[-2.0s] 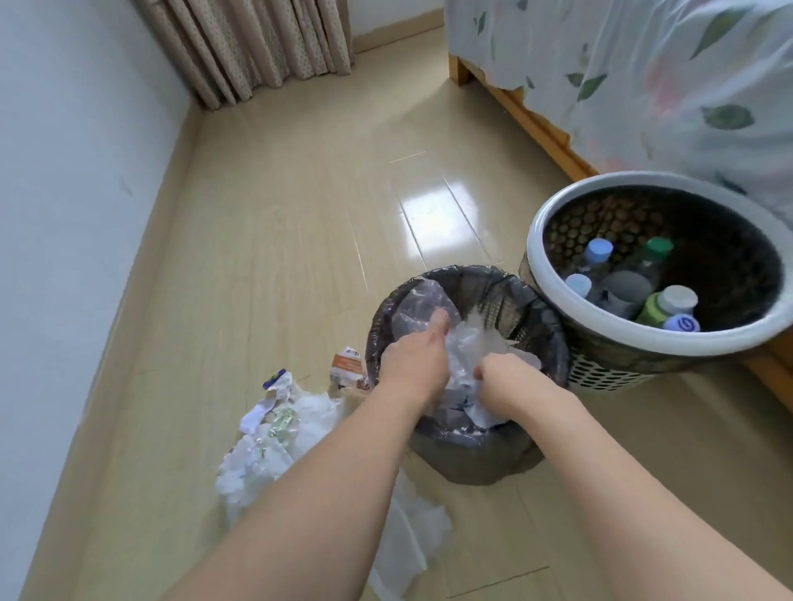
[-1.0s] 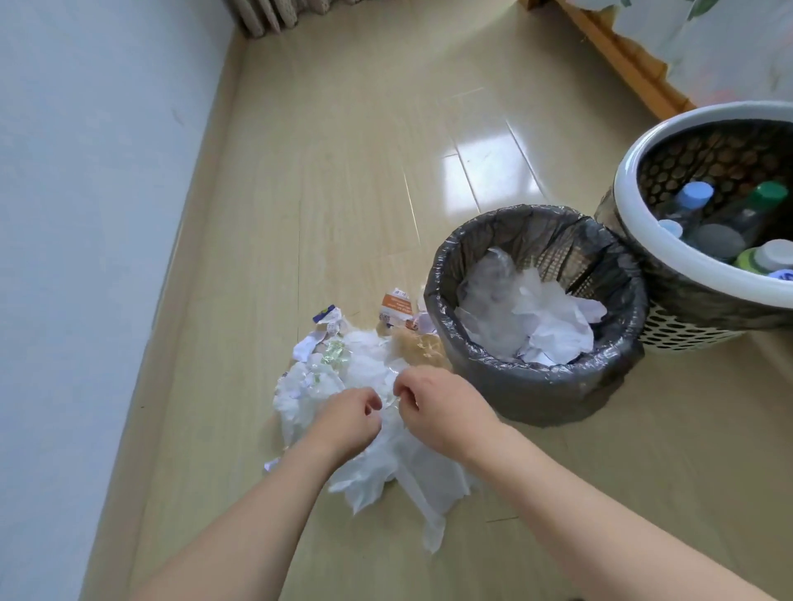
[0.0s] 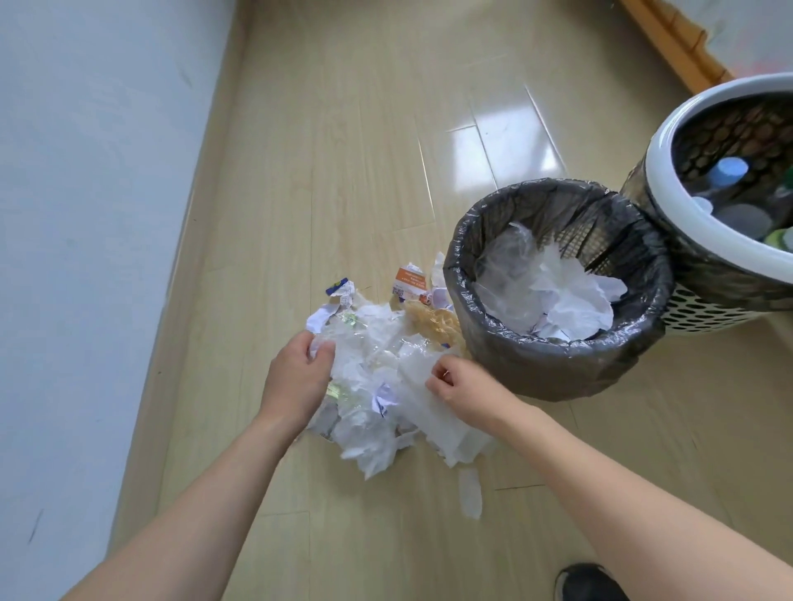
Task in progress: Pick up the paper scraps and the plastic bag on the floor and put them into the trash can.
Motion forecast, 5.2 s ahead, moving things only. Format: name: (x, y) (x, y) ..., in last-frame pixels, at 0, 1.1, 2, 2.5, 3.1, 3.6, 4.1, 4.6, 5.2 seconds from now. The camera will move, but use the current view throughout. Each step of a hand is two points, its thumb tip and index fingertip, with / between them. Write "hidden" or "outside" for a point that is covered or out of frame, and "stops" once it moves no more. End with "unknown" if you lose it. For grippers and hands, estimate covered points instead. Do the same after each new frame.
small white paper sheet: (325, 344) (367, 248) (533, 306) (538, 303) (538, 303) (538, 303) hidden hidden hidden
large white paper sheet: (437, 406) (454, 288) (549, 267) (560, 271) stops
small crumpled lilac paper scrap: (384, 398) (384, 398) (384, 398) (384, 398) (392, 380) (367, 345) (406, 250) (514, 298) hidden
white tissue piece: hidden (464, 423) (464, 423) (455, 419) (444, 413) (441, 381) (457, 293) (517, 268) (490, 310)
left hand: (326, 342)/(314, 363) (350, 269)/(351, 267) (499, 293)/(501, 297) (387, 393)/(391, 384) (390, 384)/(384, 399) (367, 349)/(358, 374) (406, 257)/(403, 286) (431, 265)/(439, 265) (421, 389)/(443, 371)
right hand: (429, 376)/(438, 386) (494, 259)/(472, 257) (580, 290)/(576, 282) (452, 402)/(434, 395) (473, 421)/(463, 412) (442, 405)/(451, 411) (489, 271)/(467, 276) (541, 272)/(520, 270) (495, 328)/(486, 334)

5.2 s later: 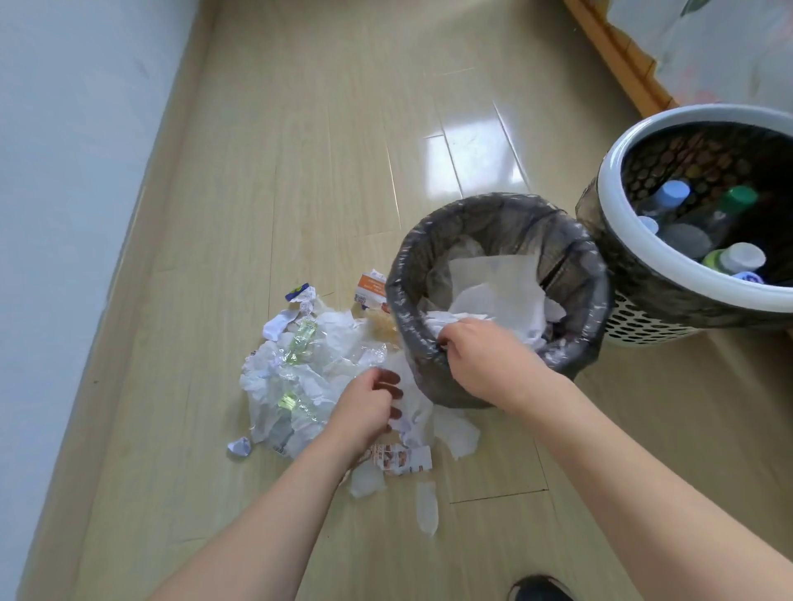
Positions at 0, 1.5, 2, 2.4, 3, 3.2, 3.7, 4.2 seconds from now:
white tissue piece: (447, 322) (476, 330) hidden hidden hidden hidden hidden hidden
white paper scrap: (456, 432) (450, 406) (499, 305) (497, 304) (494, 303) (494, 303) hidden hidden
narrow white paper strip: (426, 507) (402, 384) (486, 316) hidden hidden hidden hidden hidden
torn orange and white printed scrap: (400, 459) (400, 459) (400, 459) (400, 459) (393, 455) (396, 448) (455, 313) (516, 289)
small white paper scrap: (365, 480) (365, 480) (365, 480) (365, 480) (375, 477) (375, 478) (353, 389) (473, 320)
left hand: (377, 402)/(400, 383) (393, 386)/(394, 395) (467, 304)/(480, 302) (370, 343)/(383, 341) (365, 486)/(360, 463) (364, 488)/(363, 481) (375, 377)/(374, 390) (461, 283)/(468, 294)
right hand: (452, 341)/(444, 347) (485, 414)/(492, 428) (557, 297)/(546, 296) (499, 313)/(493, 295) (423, 494)/(418, 458) (430, 479)/(422, 469) (465, 322)/(465, 330) (549, 291)/(549, 279)

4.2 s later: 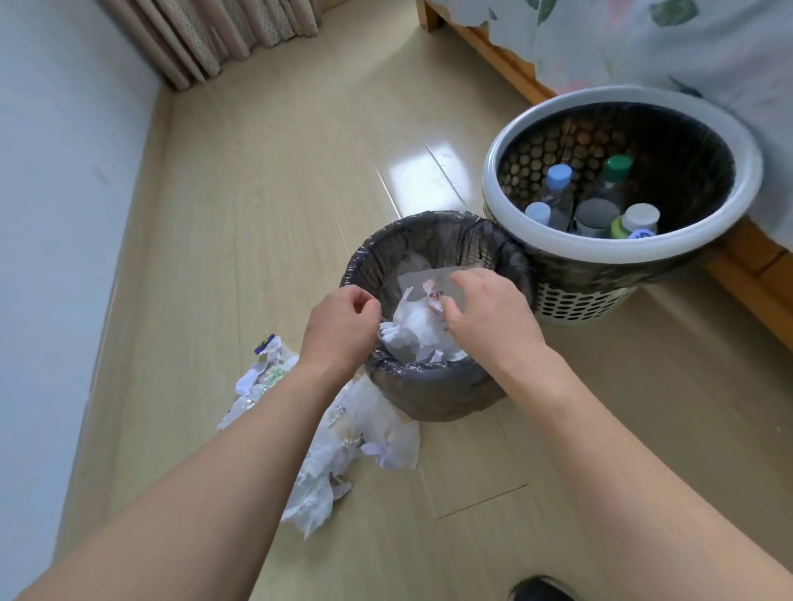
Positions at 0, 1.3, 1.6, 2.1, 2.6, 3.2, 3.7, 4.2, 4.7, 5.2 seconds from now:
torn orange and white printed scrap: (434, 295) (442, 308) stops
lilac paper scrap: (373, 450) (373, 450) (363, 445) (305, 401) (340, 319) (285, 430) (240, 364) (391, 298) (382, 323) (382, 323)
square white tissue scrap: hidden (329, 467) (329, 467) (329, 467) (329, 467) (363, 495) (376, 417) (407, 301) hidden hidden
thin white paper scrap: hidden hidden hidden hidden hidden hidden hidden hidden (300, 433) (360, 407)
left hand: (370, 301)/(380, 309) (357, 494)/(359, 474) (349, 446)/(348, 458) (295, 405)/(278, 431) (322, 327)/(312, 359) (278, 424)/(254, 468) (192, 387)/(206, 428) (369, 296)/(369, 313) (271, 428)/(278, 420) (322, 581)/(299, 545)
right hand: (451, 289)/(454, 278) (418, 438)/(421, 438) (411, 447)/(419, 451) (375, 416)/(373, 423) (381, 438)/(395, 453) (389, 469)/(396, 490) (462, 316)/(451, 334) (449, 297)/(454, 301) (300, 378)/(286, 365) (369, 428)/(387, 421)

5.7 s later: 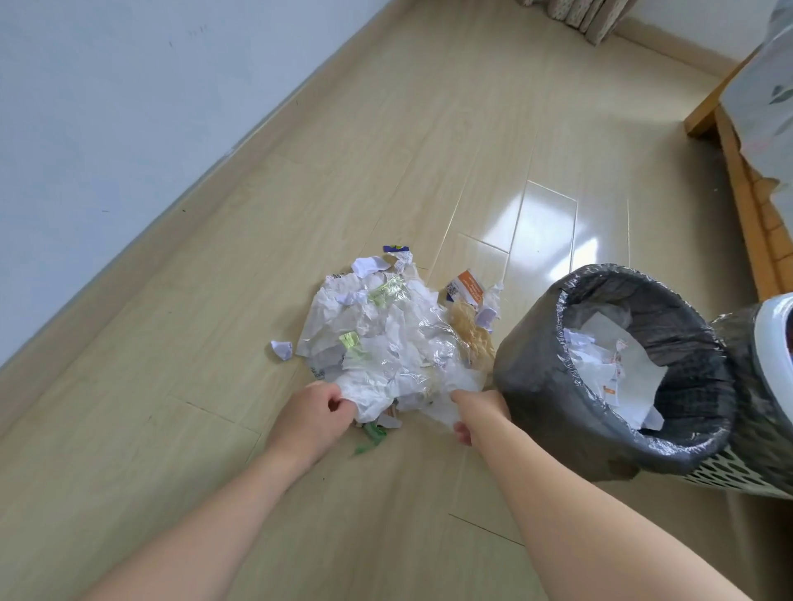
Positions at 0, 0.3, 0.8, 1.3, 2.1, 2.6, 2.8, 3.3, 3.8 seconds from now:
large crumpled white tissue: (365, 390) (351, 387) (350, 390) (418, 328) outside (623, 366) (622, 377) stops
thin white paper scrap: (460, 382) (457, 392) (460, 392) (615, 371) outside (684, 359) hidden hidden hidden
small green wrapper: (370, 436) (370, 436) (370, 436) (370, 436) (370, 436) (370, 436) (370, 436) (370, 436) (379, 452)
left hand: (344, 402)/(328, 414) (324, 386)/(329, 377) (313, 379)/(304, 411) (356, 242)/(350, 283) outside (644, 335)/(636, 342) (609, 304)/(616, 314) (382, 412)/(381, 420) (375, 452)/(370, 450)
right hand: (454, 397)/(461, 407) (465, 407)/(460, 405) (478, 403)/(480, 413) (646, 386)/(623, 394) outside (692, 376)/(679, 379) (705, 374)/(685, 374) (459, 428)/(454, 418) (464, 434)/(453, 440)

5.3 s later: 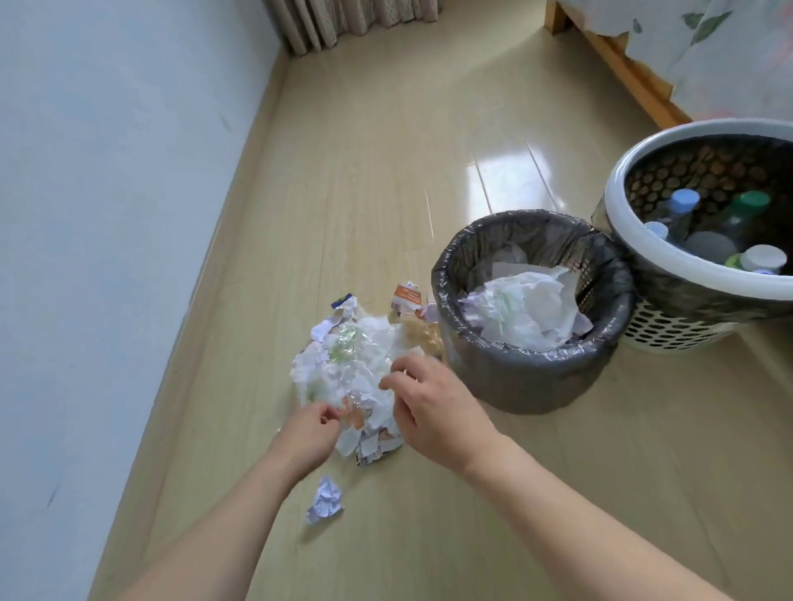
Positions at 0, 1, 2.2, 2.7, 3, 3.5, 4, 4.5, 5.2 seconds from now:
crumpled bluish-white paper ball: (325, 499) (277, 435) hidden (524, 301) stops
clear plastic bag: hidden (386, 389) (524, 299) (526, 308) stops
torn white paper piece: hidden hidden hidden hidden (377, 406) (376, 414) (324, 405) (218, 316) (520, 223)
tan paper scrap: hidden hidden hidden hidden hidden hidden (396, 385) (407, 246) (576, 213)
left hand: (333, 420)/(341, 422) (296, 448)/(302, 469) (521, 327)/(518, 305) (348, 310)/(370, 305) (334, 436)/(345, 432) (363, 407)/(365, 406) (316, 392)/(305, 417) (198, 257)/(213, 292) (501, 207)/(495, 208)
right hand: (404, 396)/(389, 389) (402, 404)/(406, 418) (584, 300)/(573, 290) (457, 289)/(452, 263) (397, 408)/(393, 402) (412, 401)/(412, 408) (397, 374)/(409, 391) (423, 194)/(421, 231) (619, 166)/(605, 199)

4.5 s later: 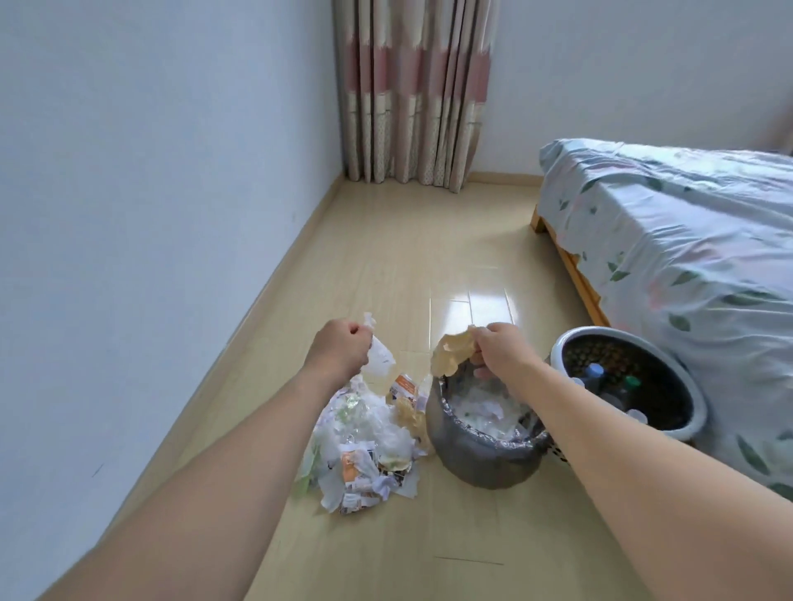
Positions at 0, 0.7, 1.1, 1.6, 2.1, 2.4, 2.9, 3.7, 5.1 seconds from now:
torn white paper piece: (378, 359) (509, 356) (485, 404) (477, 409) (477, 409) (477, 409) (477, 409) hidden hidden
tan paper scrap: (452, 351) (538, 358) (508, 388) (479, 390) stops
orange and white printed packet: (351, 466) (351, 466) (351, 466) (351, 466) (356, 458) (352, 455) (340, 443) (481, 410) (481, 410)
small pale paper scrap: hidden hidden hidden hidden hidden (380, 479) (396, 446) (502, 409) (496, 412)
left hand: (365, 328)/(368, 347) (500, 344)/(497, 343) (468, 379)/(471, 384) (335, 445)/(340, 447) (358, 468)/(348, 480) (341, 461)/(338, 480) (328, 433)/(324, 445) (411, 387)/(413, 397) (318, 442)/(314, 452)
right hand: (475, 331)/(469, 347) (561, 342)/(553, 356) (519, 380)/(522, 398) (393, 440)/(387, 433) (387, 482)/(386, 474) (395, 480)/(393, 482) (411, 441)/(410, 443) (512, 393)/(508, 388) (409, 414)/(411, 427)

